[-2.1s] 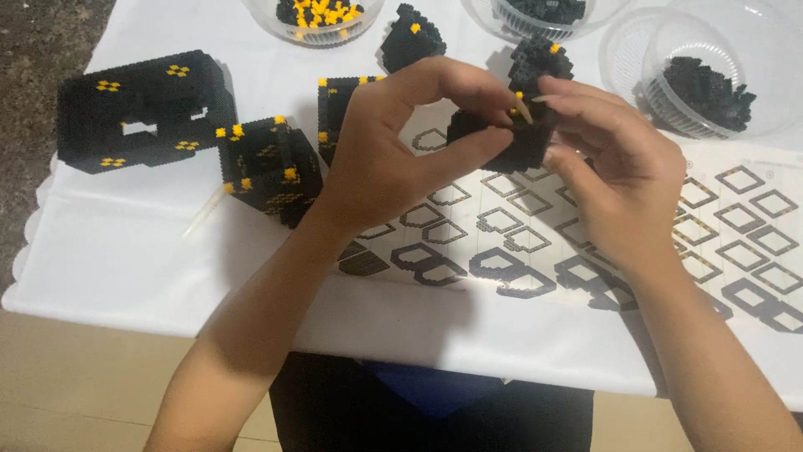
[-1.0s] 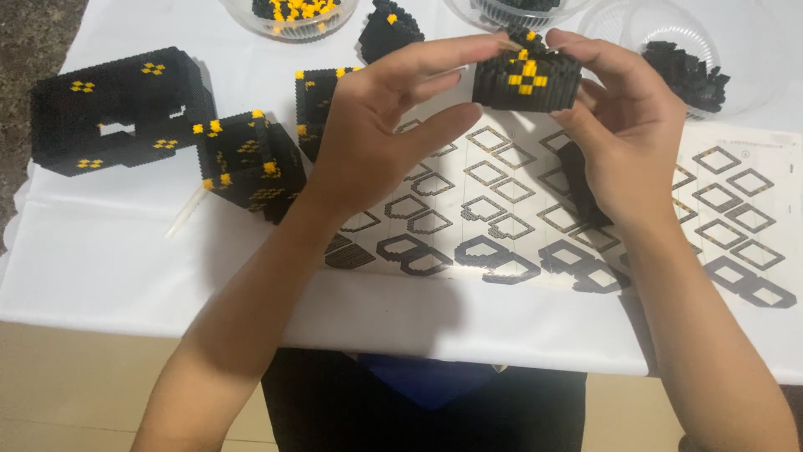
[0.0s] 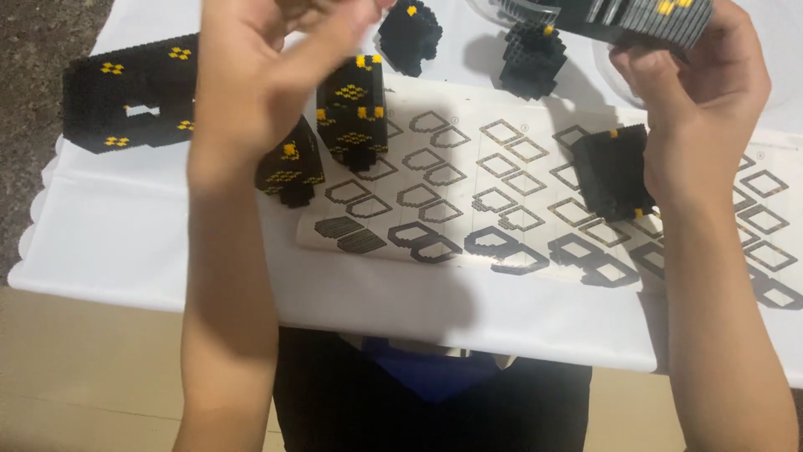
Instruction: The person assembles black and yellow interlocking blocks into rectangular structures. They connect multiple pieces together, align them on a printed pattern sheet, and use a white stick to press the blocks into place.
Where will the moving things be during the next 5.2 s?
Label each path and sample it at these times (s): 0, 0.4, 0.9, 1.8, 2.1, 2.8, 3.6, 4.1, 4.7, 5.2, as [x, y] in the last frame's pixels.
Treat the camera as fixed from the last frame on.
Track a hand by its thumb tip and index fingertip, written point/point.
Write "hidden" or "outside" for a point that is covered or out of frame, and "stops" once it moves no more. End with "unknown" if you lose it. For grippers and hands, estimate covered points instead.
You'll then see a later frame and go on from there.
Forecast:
short black block shell with yellow studs: [627, 18] [640, 21] [637, 26] [632, 27] [633, 27] [631, 31] [670, 27] [683, 31] [667, 31] [659, 31]
tall black block box with yellow diamond pattern: [353, 112] [353, 112] [361, 111] [378, 117] [378, 121] [381, 108] [388, 147] stops
left hand: [367, 9]/[373, 1] [383, 101]/[386, 40] [377, 120]/[382, 39] [388, 54]/[416, 48] [391, 64]/[416, 47] [403, 108]/[409, 28] [468, 83]/[415, 106] [453, 66]/[433, 108] [456, 69]/[439, 114] [445, 79]/[438, 74]
right hand: [642, 47]/[672, 24] [643, 45]/[676, 20] [643, 42]/[671, 23] [640, 48]/[669, 22] [641, 47]/[671, 19] [641, 47]/[674, 21] [670, 36]/[698, 25] [685, 31]/[726, 4] [681, 36]/[717, 7] [679, 41]/[712, 3]

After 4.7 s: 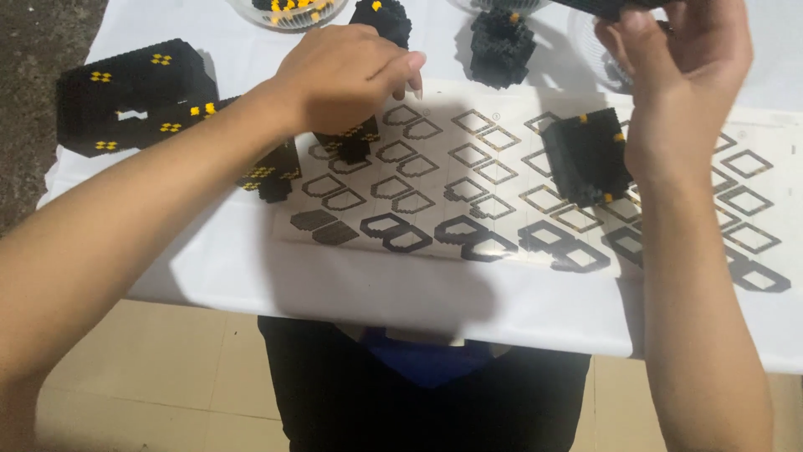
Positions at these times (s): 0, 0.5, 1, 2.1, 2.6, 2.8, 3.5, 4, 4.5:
short black block shell with yellow studs: [615, 6] [602, 6] [598, 0] [585, 30] stops
tall black block box with yellow diamond pattern: [349, 138] [349, 138] [337, 97] [339, 112] stops
left hand: [414, 56]/[409, 101] [403, 66]/[400, 61] [345, 137]/[362, 36] [347, 119]/[359, 52] [347, 114]/[356, 45] stops
right hand: [627, 10]/outside [621, 15]/outside [611, 17]/outside [595, 23]/[623, 10] [600, 22]/[627, 6] stops

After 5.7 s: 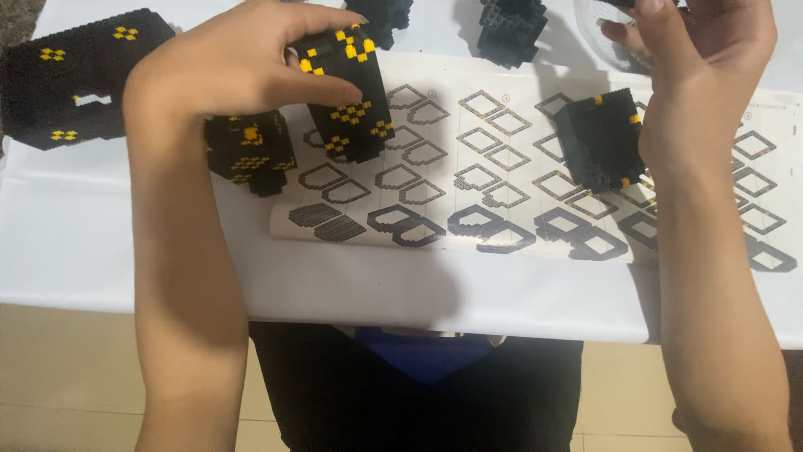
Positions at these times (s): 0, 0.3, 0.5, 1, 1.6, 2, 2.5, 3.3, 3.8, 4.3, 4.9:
left hand: [356, 94]/[355, 18] [355, 93]/[355, 19] [356, 95]/[355, 18] [356, 95]/[354, 18] [355, 96]/[358, 19] [354, 98]/[359, 23] [357, 101]/[359, 23] [356, 98]/[359, 23] [356, 101]/[358, 21] [342, 119]/[356, 19] [331, 152]/[361, 14]
right hand: outside outside outside outside outside [638, 0]/outside stops

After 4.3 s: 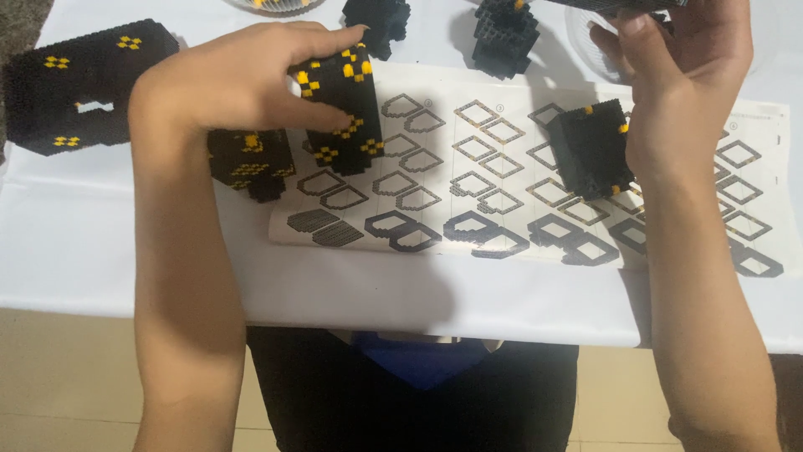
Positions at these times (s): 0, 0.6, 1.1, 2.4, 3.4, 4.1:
short black block shell with yellow studs: [610, 6] [611, 5] [609, 6] [479, 111] [474, 128] [480, 143]
left hand: [341, 127]/[355, 31] [330, 158]/[360, 26] stops
right hand: [630, 20]/outside [626, 21]/outside [624, 20]/outside [533, 125]/[519, 104] [522, 139]/[508, 120] [536, 115]/[517, 106]

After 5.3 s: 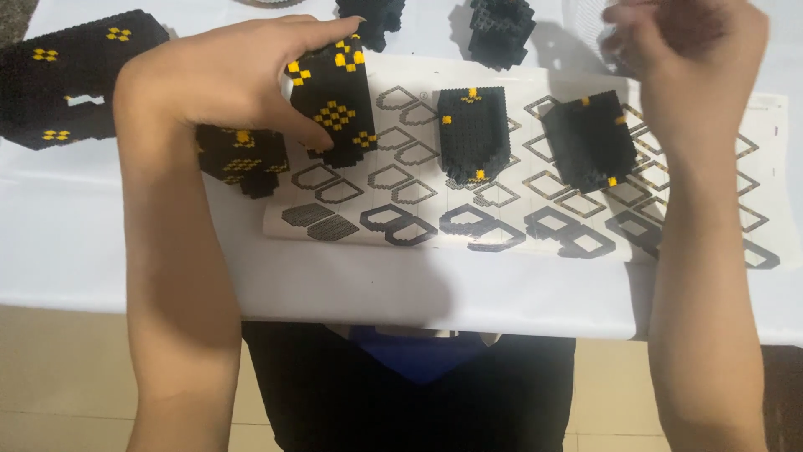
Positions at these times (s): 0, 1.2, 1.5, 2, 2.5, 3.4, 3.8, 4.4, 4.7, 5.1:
right hand: [620, 14]/[618, 22] [519, 111]/[505, 110] [515, 114]/[507, 108] [518, 106]/[513, 102] [523, 105]/[516, 99] [519, 106]/[515, 101] [521, 107]/[515, 101] [533, 109]/[526, 106] [522, 114]/[519, 113] [522, 120]/[516, 117]

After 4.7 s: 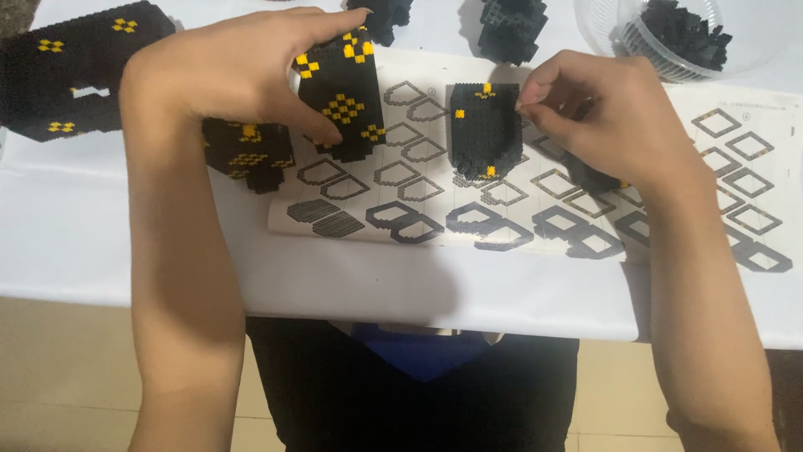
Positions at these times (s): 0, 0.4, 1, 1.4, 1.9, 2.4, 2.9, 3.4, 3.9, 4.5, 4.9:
short black block shell with yellow studs: [487, 131] [487, 131] [487, 131] [487, 131] [487, 131] [487, 131] [487, 131] [487, 131] [489, 128] [481, 131] [506, 111]
tall black block box with yellow diamond pattern: [340, 95] [340, 94] [340, 95] [339, 95] [341, 95] [341, 95] [342, 95] [345, 96] [345, 97] [345, 100] [344, 62]
second short black block shell with yellow studs: [592, 157] [592, 157] [590, 144] [573, 131] [574, 131] [573, 131] [574, 131] [540, 116] stops
left hand: [335, 143]/[359, 10] [336, 143]/[358, 11] [334, 142]/[358, 13] [334, 142]/[358, 13] [334, 141]/[360, 14] [335, 142]/[359, 13] [337, 143]/[360, 12] [332, 139]/[360, 9] [333, 139]/[359, 10] [332, 142]/[360, 12] [341, 116]/outside
right hand: [533, 108]/[530, 106] [533, 114]/[527, 111] [602, 175]/[580, 98] [572, 155]/[564, 91] [573, 155]/[563, 90] [572, 155]/[561, 88] [573, 155]/[562, 90] [519, 192]/[520, 57] [495, 193]/[488, 70] [491, 195]/[485, 73] [521, 173]/[518, 60]

